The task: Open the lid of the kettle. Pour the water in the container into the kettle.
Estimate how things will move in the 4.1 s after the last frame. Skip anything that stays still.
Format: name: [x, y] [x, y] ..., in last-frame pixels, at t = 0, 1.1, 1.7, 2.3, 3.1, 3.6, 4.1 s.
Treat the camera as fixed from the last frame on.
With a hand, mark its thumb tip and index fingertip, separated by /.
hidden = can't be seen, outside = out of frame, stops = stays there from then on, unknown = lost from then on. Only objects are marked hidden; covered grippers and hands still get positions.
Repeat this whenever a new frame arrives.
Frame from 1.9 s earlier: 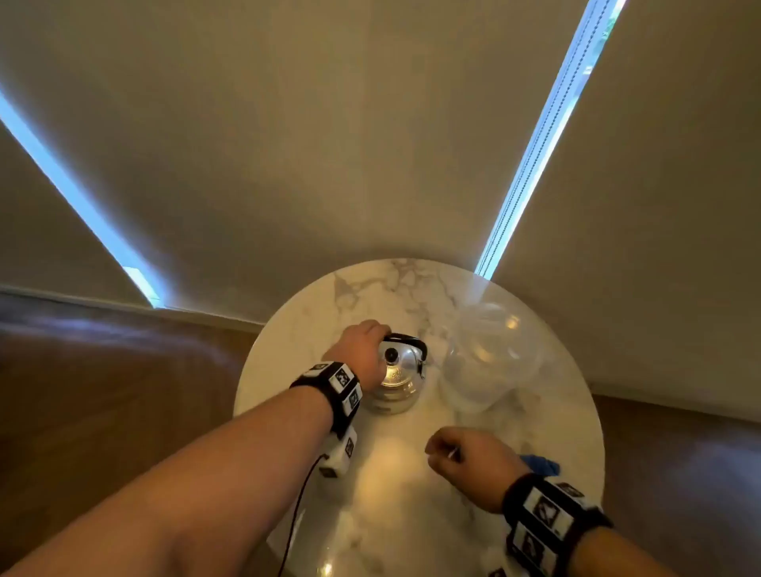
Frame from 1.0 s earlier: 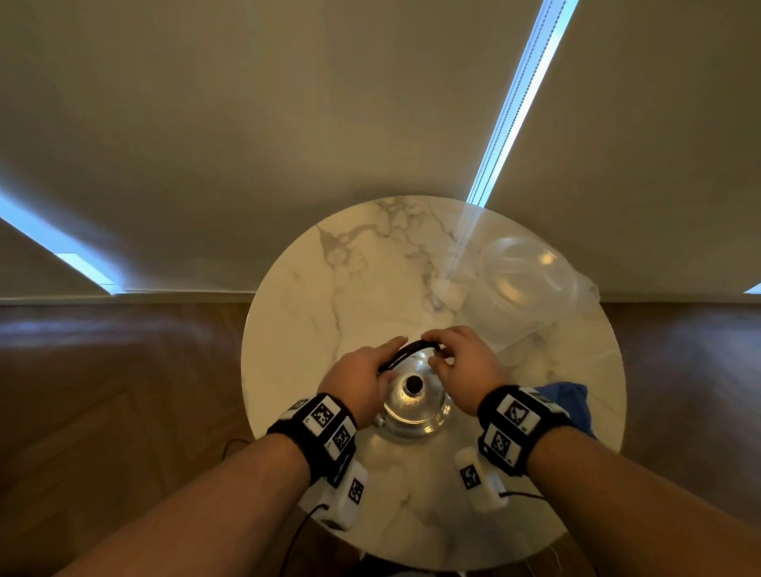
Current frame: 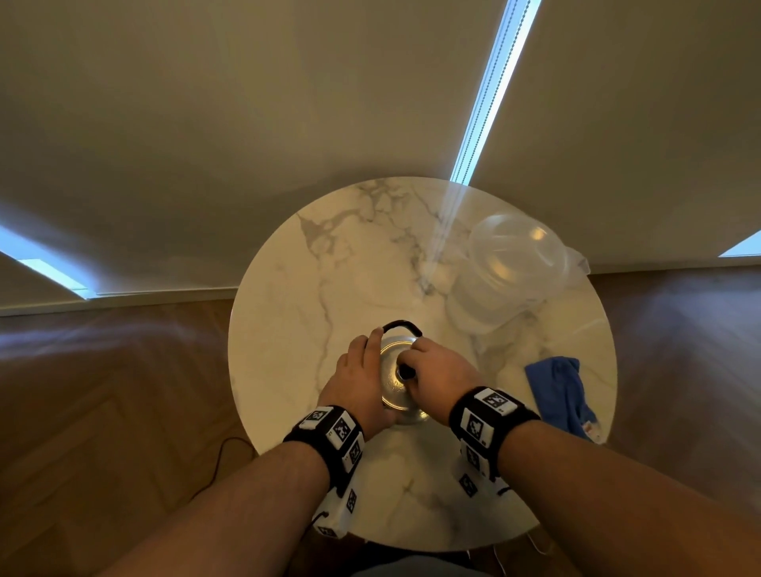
metal kettle with black handle: [401, 379] [411, 379] [417, 378] [419, 372] [415, 384] stops
round metal lid with black knob: [404, 374] [470, 426] stops
clear plastic pitcher: [509, 272] [509, 272] [510, 272] [514, 288] [531, 316] [512, 363] [506, 367]
left hand: [420, 419]/[376, 329] [419, 417]/[373, 333] [434, 404]/[412, 365] [479, 394]/[476, 375] [496, 323]/[468, 318] [482, 363]/[474, 361] [454, 371]/[462, 374]
right hand: [409, 375]/[402, 369] [470, 429]/[470, 415] [548, 217]/[542, 215] [576, 285]/[575, 303] [611, 297]/[600, 326] [581, 324]/[580, 343] [533, 325]/[572, 343]

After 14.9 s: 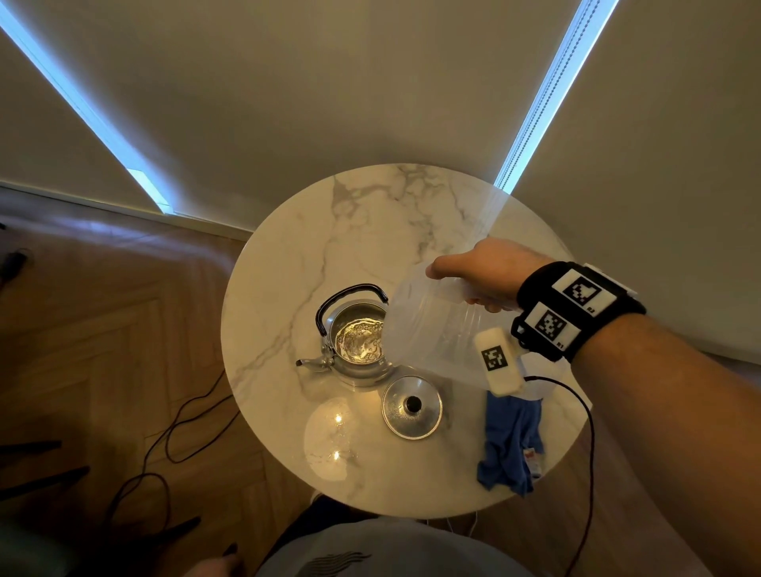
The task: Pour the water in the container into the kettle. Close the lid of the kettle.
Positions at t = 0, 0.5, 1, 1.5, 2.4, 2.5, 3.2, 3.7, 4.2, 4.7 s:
round metal lid with black knob: [411, 408] [411, 408] [411, 408] [411, 408] [411, 408] [411, 408] [416, 398] [365, 331] [361, 326] [360, 327]
clear plastic pitcher: hidden hidden [459, 333] [463, 325] [495, 270] stops

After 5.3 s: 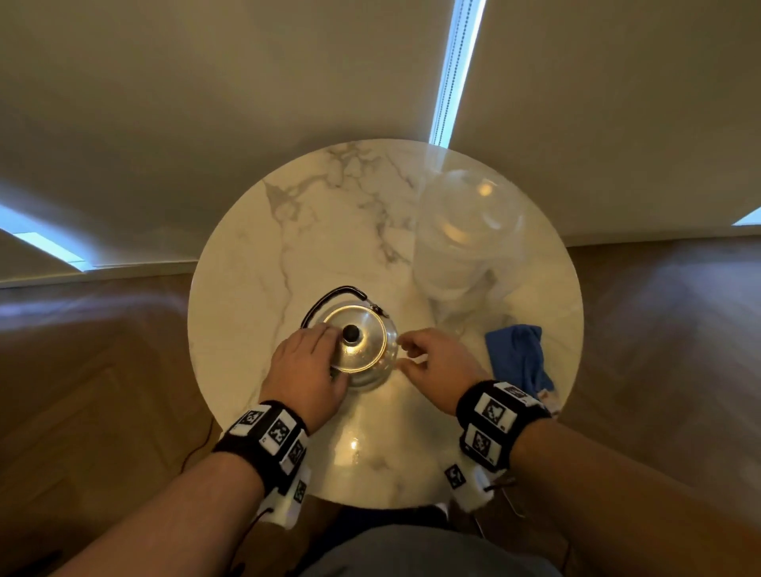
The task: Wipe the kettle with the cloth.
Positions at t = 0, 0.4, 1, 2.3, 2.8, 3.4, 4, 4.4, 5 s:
blue cloth: [518, 360] [517, 372] [462, 386] [367, 318] [374, 347] [382, 328] [366, 329] [331, 358] [381, 366]
left hand: [345, 377]/[337, 336] [400, 410]/[395, 367] [466, 379]/[438, 354] [335, 375]/[321, 312] [337, 366]/[322, 328] [336, 370]/[322, 329] [337, 370]/[321, 328] [327, 355]/[321, 333] [337, 368]/[320, 329]
right hand: [397, 361]/[396, 342] [526, 363]/[553, 354] [494, 396]/[465, 382] [374, 345]/[366, 306] [372, 372]/[369, 341] [373, 340]/[376, 318] [362, 344]/[366, 318] [344, 388]/[330, 352] [394, 402]/[369, 362]

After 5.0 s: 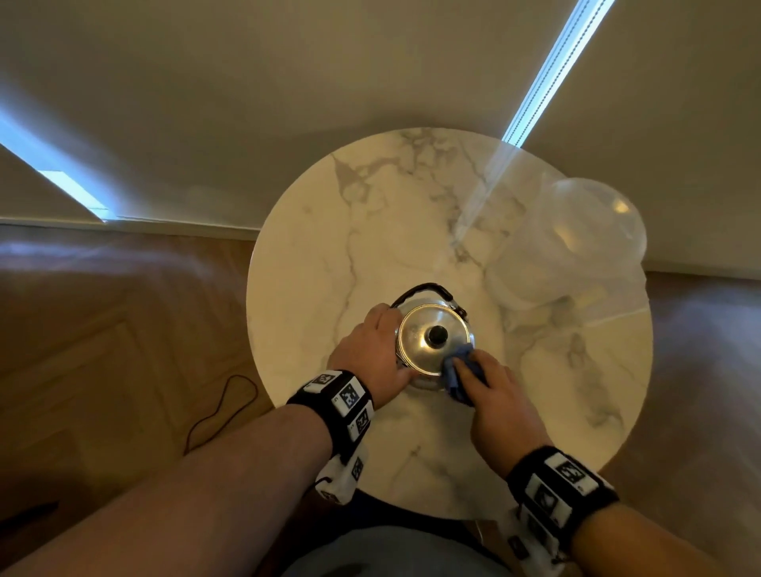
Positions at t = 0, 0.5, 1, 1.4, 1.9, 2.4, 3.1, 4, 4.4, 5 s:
metal kettle with black handle: [433, 343] [427, 345] [430, 342] [433, 342] [433, 341] [430, 345] [449, 362] stops
round metal lid with black knob: [435, 338] [435, 338] [435, 338] [435, 338] [435, 338] [434, 339] [447, 356] stops
blue cloth: [461, 372] [406, 315] [413, 350] [417, 339] [465, 348] [451, 329] [471, 376] [476, 365] [482, 396] [477, 412]
left hand: [419, 368]/[401, 324] [420, 356]/[391, 307] [416, 359]/[384, 309] [419, 358]/[387, 307] [418, 370]/[393, 310] [401, 342]/[388, 326] [428, 355]/[418, 373] [462, 397]/[447, 359] [459, 400]/[444, 356] [459, 403]/[441, 354]
right hand: [477, 413]/[451, 367] [416, 338]/[406, 318] [436, 371]/[413, 362] [439, 373]/[415, 349] [476, 370]/[461, 336] [452, 340]/[450, 310] [480, 403]/[463, 366] [482, 382]/[469, 335] [488, 426]/[479, 369] [482, 437]/[474, 381]

